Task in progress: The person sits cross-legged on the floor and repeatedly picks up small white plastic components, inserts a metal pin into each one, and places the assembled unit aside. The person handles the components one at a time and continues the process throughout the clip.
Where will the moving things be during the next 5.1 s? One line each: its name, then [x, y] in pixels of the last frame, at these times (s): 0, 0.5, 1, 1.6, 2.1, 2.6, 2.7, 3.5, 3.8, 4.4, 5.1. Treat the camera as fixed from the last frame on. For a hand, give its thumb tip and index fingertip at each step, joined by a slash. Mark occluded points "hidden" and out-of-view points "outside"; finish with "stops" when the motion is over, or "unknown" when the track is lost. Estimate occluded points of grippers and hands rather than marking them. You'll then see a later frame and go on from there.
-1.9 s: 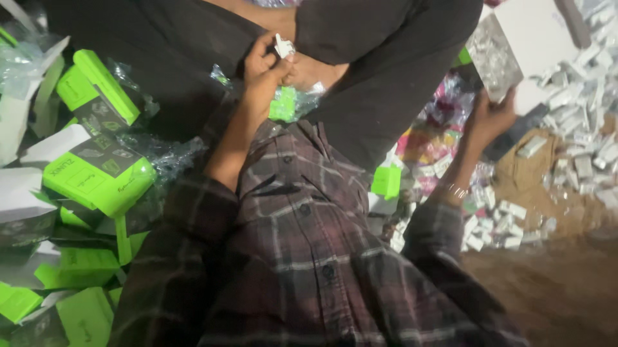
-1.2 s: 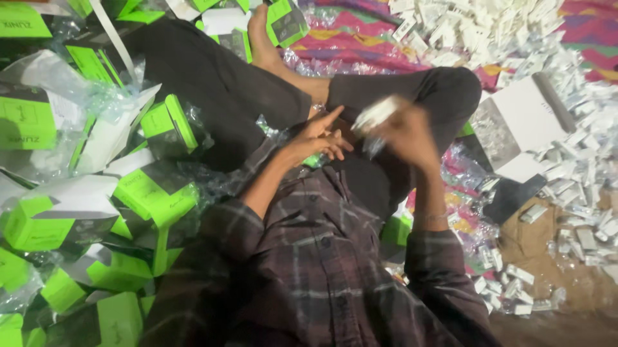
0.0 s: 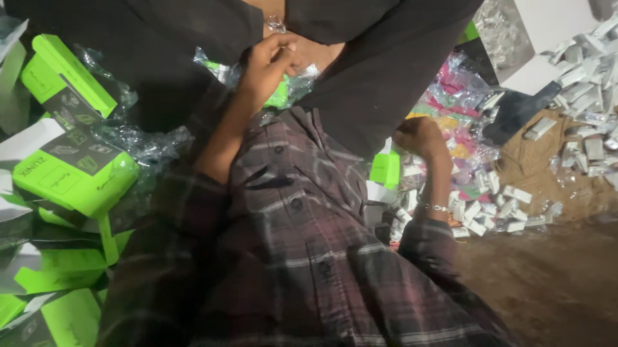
white plastic switch component: hidden hidden [287, 59] [289, 39] [293, 38] [281, 40] [283, 40] [278, 39] [274, 31] [293, 33] [294, 48]
thin metal pin: hidden hidden hidden hidden hidden [300, 51] [294, 45] [284, 35] [291, 30] [315, 12] [335, 4]
left hand: [293, 48]/[299, 42] [302, 47]/[307, 38] [289, 21]/[305, 26] [277, 9]/[294, 23] [284, 13]/[296, 21] [265, 8]/[282, 10] [268, 11]/[283, 10] [266, 13]/[283, 22] [276, 16]/[283, 22] [297, 44]/[296, 24] [287, 48]/[293, 36]
right hand: [400, 135]/[403, 132] [409, 135]/[410, 122] [366, 49]/[369, 21] [293, 57]/[288, 40] [292, 51]/[293, 45] [289, 51]/[293, 44] [287, 51]/[291, 36] [285, 42]/[290, 41] [287, 32]/[286, 25] [308, 12]/[308, 26] outside/[322, 20]

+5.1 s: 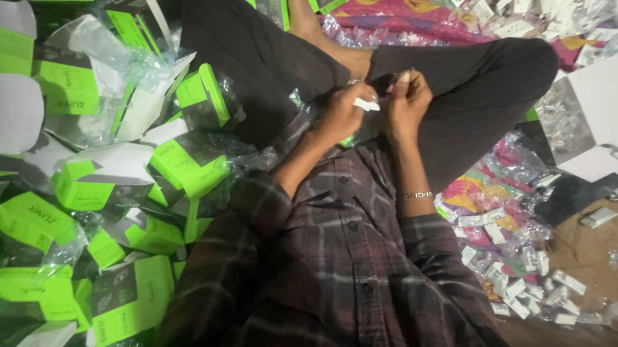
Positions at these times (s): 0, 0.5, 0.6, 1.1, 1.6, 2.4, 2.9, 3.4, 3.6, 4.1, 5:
white plastic switch component: [366, 104] [359, 88] [361, 89] [355, 92] [348, 78] [371, 77] [351, 81] [363, 98] [368, 96] [400, 114] hidden
thin metal pin: [410, 77] [376, 88] [378, 93] [385, 84] hidden hidden hidden hidden hidden hidden hidden
left hand: [360, 103]/[368, 95] [351, 82]/[355, 77] [356, 82]/[358, 77] [345, 77]/[358, 75] [354, 74]/[360, 80] [360, 87]/[358, 74] [359, 93]/[361, 93] [364, 108]/[363, 105] [369, 106]/[373, 95] [372, 127]/[380, 102] [359, 100]/[355, 100]
right hand: [405, 73]/[396, 87] [358, 96]/[360, 93] [362, 94]/[364, 93] [368, 86]/[367, 87] [358, 93]/[357, 84] [374, 85]/[375, 90] [407, 74]/[400, 79] outside [542, 122]/[560, 114] [396, 105]/[401, 92] [480, 220]/[493, 223]

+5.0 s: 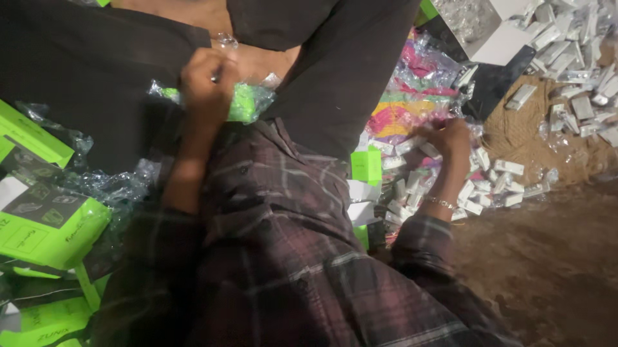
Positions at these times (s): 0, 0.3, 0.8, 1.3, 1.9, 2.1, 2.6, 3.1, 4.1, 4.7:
white plastic switch component: hidden hidden [219, 47] [236, 50] [231, 29] [225, 41] [237, 51] [235, 52] [233, 41] [230, 42]
thin metal pin: hidden hidden hidden hidden hidden hidden [256, 41] [251, 35] hidden [243, 35]
left hand: [235, 58]/[232, 60] [257, 71]/[246, 66] [202, 29]/[229, 22] [229, 28]/[241, 22] [223, 24]/[229, 18] [210, 26]/[227, 23] [226, 31]/[245, 27] [224, 33]/[237, 27] [238, 37]/[236, 29] [221, 38]/[225, 24]
right hand: [419, 134]/[432, 132] [432, 106]/[441, 102] [278, 72]/[273, 51] [244, 63]/[236, 51] [252, 86]/[250, 78] [248, 58]/[246, 45] [239, 60]/[241, 51] [240, 58]/[238, 49] [239, 53]/[251, 54] [233, 50]/[236, 38]

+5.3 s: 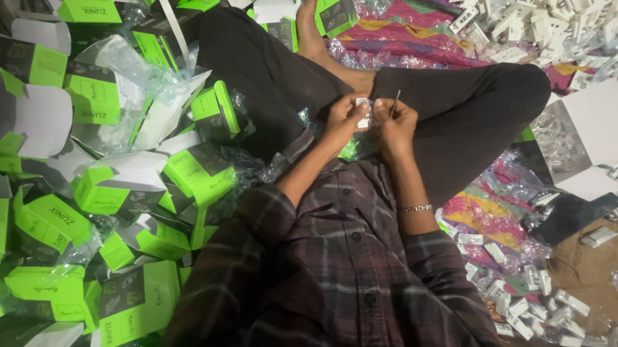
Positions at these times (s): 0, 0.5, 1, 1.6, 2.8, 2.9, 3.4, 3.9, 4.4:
white plastic switch component: [363, 113] [369, 118] [362, 126] [358, 138] hidden hidden hidden hidden hidden
left hand: [365, 106]/[366, 97] [367, 107]/[372, 102] [365, 103]/[373, 112] [365, 115]/[365, 130] [365, 125]/[365, 124] [364, 122]/[363, 115] [351, 108]/[352, 109] [357, 109]/[357, 108] [358, 110]/[358, 111]
right hand: [377, 101]/[374, 106] [385, 97]/[382, 103] [372, 105]/[367, 106] outside [504, 182]/[506, 182] [497, 214]/[499, 217] [458, 243]/[458, 230] [496, 242]/[497, 242] [485, 220]/[492, 222]

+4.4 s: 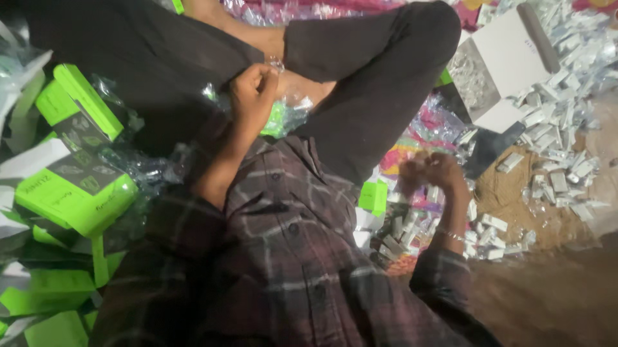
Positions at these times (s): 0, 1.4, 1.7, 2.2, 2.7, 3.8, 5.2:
left hand: [273, 73]/[274, 74] [279, 63]/[285, 60] [279, 64]/[287, 55] [278, 64]/[284, 61] [277, 64]/[287, 62] [266, 56]/[282, 58] [282, 62]/[281, 56]
right hand: [418, 164]/[424, 164] [286, 87]/[282, 72] [287, 85]/[284, 78] [283, 91]/[280, 83] [285, 83]/[287, 74] [290, 67]/[287, 65] [295, 62]/[295, 65]

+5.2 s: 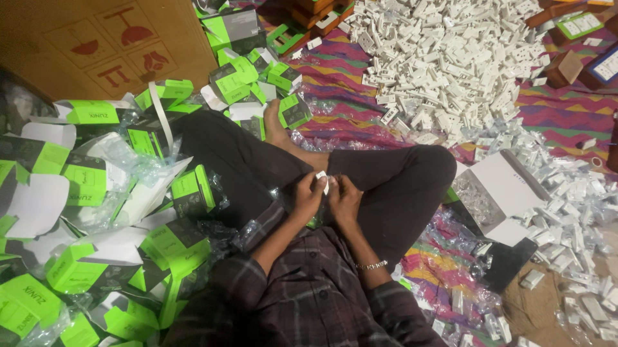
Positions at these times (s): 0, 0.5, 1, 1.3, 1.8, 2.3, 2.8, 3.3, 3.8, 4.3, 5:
white plastic switch component: [323, 181] [314, 184] [317, 184] [310, 186] [312, 188] [304, 187] [309, 193] [324, 191] [344, 208] [373, 173] hidden
thin metal pin: hidden hidden [347, 178] hidden hidden hidden hidden hidden [352, 196] hidden hidden
clear plastic wrapper: hidden hidden [327, 181] [319, 186] [318, 183] [315, 187] [317, 190] [321, 186] [329, 189] [324, 191] hidden
left hand: [325, 179]/[324, 175] [320, 179]/[324, 177] [322, 187]/[324, 173] [315, 179]/[316, 170] [309, 177]/[314, 177] [310, 182]/[312, 181] [305, 179]/[309, 179] [295, 171]/[336, 180] [312, 179]/[329, 178] [322, 200]/[313, 188] [302, 202]/[308, 184]
right hand: [335, 180]/[334, 182] [329, 179]/[331, 176] [339, 177]/[337, 174] [317, 194]/[322, 181] [313, 193]/[319, 182] [356, 193]/[357, 190] [438, 210]/[438, 210] [331, 203]/[334, 191] [353, 219]/[346, 204] [367, 180]/[375, 174] [314, 207]/[305, 197]

